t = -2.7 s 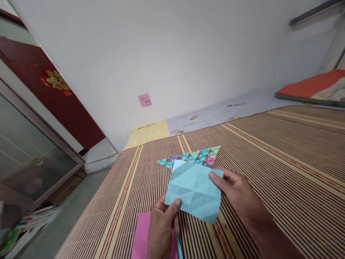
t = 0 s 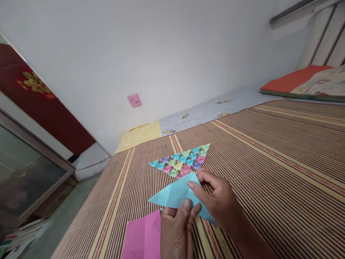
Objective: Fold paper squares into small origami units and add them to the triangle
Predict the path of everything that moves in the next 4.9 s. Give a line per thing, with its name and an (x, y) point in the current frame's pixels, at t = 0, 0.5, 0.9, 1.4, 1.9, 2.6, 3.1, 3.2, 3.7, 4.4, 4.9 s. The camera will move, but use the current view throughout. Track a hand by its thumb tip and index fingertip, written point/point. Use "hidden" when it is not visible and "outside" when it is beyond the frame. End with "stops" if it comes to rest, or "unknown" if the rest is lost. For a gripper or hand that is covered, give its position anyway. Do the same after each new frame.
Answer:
light blue paper square: (181, 194) (182, 200) (180, 202) (183, 205) (181, 205) (182, 206) (183, 205) (185, 205) (190, 210) (153, 207) (148, 210)
left hand: (188, 197)/(183, 190) (190, 194)/(188, 194) (186, 193)/(186, 192) (184, 192)/(184, 188) (187, 193)/(186, 190) (193, 194)/(191, 197) (194, 194)/(188, 191) (196, 195)/(192, 194) (189, 199)/(183, 189) (154, 196)/(157, 198) (149, 199)/(152, 202)
right hand: (191, 181)/(199, 193) (190, 184)/(200, 193) (189, 186)/(195, 189) (189, 188)/(195, 194) (189, 188)/(200, 195) (190, 188)/(205, 196) (192, 185)/(203, 194) (192, 185)/(204, 193) (190, 185)/(200, 193) (179, 208)/(189, 217) (167, 229)/(177, 221)

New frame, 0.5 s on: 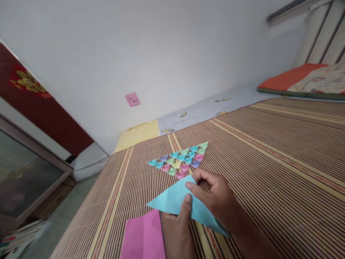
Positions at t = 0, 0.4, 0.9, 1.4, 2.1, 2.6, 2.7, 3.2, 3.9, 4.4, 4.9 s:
light blue paper square: (181, 198) (179, 200) (181, 203) (179, 203) (180, 204) (181, 203) (183, 203) (188, 208) (152, 205) (147, 209) (143, 209)
left hand: (188, 192)/(186, 192) (184, 191)/(184, 190) (182, 190)/(182, 187) (185, 191)/(185, 189) (191, 192)/(189, 195) (192, 192)/(187, 189) (194, 193)/(190, 192) (187, 197)/(181, 187) (152, 195)/(156, 197) (147, 198)/(151, 201) (146, 200)/(152, 202)
right hand: (188, 182)/(198, 191) (187, 184)/(193, 187) (188, 186)/(193, 191) (187, 186)/(198, 193) (188, 186)/(203, 194) (190, 183)/(201, 192) (190, 183)/(202, 191) (188, 184)/(198, 191) (177, 206)/(188, 214) (166, 227)/(175, 219) (158, 219)/(163, 229)

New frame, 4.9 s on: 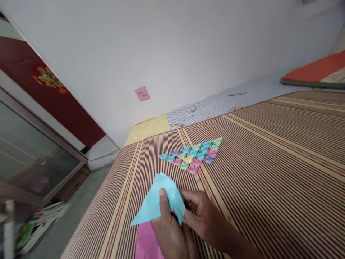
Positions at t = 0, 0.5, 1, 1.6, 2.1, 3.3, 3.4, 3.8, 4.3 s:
light blue paper square: (159, 198) (154, 199) (155, 199) (154, 200) (155, 199) (161, 197) (161, 197) (159, 198) (151, 200)
left hand: (161, 189)/(166, 192) (155, 188)/(158, 191) (154, 188)/(156, 189) (152, 190)/(153, 189) (152, 192)/(154, 189) (159, 189)/(165, 193) (160, 189)/(165, 192) (156, 189)/(162, 197) (147, 190)/(149, 189)
right hand: (174, 208)/(179, 218) (182, 191)/(179, 176) (182, 199)/(177, 190) (178, 203)/(187, 207) (180, 196)/(185, 192) (169, 205)/(164, 203) (170, 204)/(165, 207) (173, 201)/(179, 224) (183, 194)/(185, 213)

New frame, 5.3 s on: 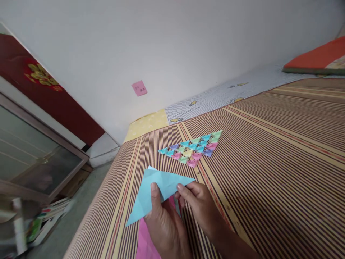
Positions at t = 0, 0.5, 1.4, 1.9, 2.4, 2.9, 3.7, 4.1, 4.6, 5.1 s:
light blue paper square: (156, 190) (180, 187) (194, 188) (200, 193) (199, 191) (199, 193) (203, 185) (204, 189) (201, 193) (198, 186)
left hand: (152, 182)/(154, 181) (186, 179)/(187, 181) (197, 180)/(194, 178) (197, 181)/(193, 173) (186, 180)/(192, 190) (169, 184)/(175, 202) (158, 188)/(168, 194) (197, 191)/(196, 201) (176, 189)/(181, 210) (195, 190)/(187, 184)
right hand: (177, 183)/(177, 199) (188, 176)/(194, 185) (199, 170)/(214, 182) (197, 172)/(211, 183) (199, 170)/(205, 181) (200, 171)/(205, 181) (204, 164)/(213, 177) (204, 167)/(212, 180) (203, 170)/(208, 181) (203, 165)/(211, 177)

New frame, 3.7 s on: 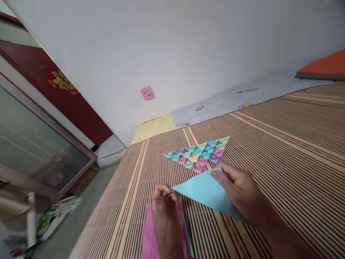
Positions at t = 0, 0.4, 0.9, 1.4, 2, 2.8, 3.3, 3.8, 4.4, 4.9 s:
light blue paper square: (209, 191) (210, 195) (208, 199) (204, 192) (205, 196) (203, 196) (198, 193) (199, 196) (197, 199) (196, 200)
left hand: (164, 190)/(173, 197) (203, 197)/(202, 207) (182, 193)/(186, 215) (201, 196)/(193, 189) (204, 188)/(201, 188) (201, 188)/(197, 186) (200, 186)/(196, 188) (205, 184)/(200, 184) (203, 184)/(200, 184) (199, 183)/(199, 186)
right hand: (211, 170)/(220, 183) (211, 173)/(219, 186) (210, 176)/(215, 188) (209, 171)/(218, 183) (209, 170)/(217, 183) (210, 168)/(212, 179) (212, 167)/(210, 172) (206, 179)/(222, 187) (204, 184)/(213, 188) (207, 177)/(209, 185)

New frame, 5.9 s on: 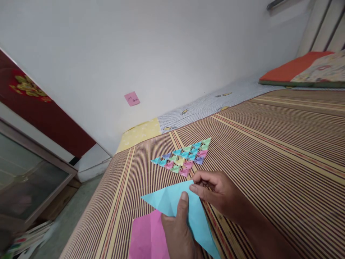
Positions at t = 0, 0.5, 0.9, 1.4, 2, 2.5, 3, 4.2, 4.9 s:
light blue paper square: (181, 206) (181, 206) (181, 206) (180, 208) (189, 196) (191, 200) (194, 203) (197, 213) (195, 214)
left hand: (184, 190)/(179, 184) (185, 189)/(186, 192) (187, 190)/(184, 190) (184, 191)/(183, 195) (190, 191)/(188, 186) (197, 195)/(185, 182) (172, 193)/(163, 188) (194, 201)/(194, 216) (191, 200)/(192, 212)
right hand: (190, 186)/(196, 194) (191, 184)/(201, 196) (190, 185)/(205, 197) (187, 189)/(194, 196) (194, 173)/(200, 183) (195, 174)/(202, 184) (193, 185)/(200, 194) (191, 193)/(200, 204) (197, 182)/(190, 184)

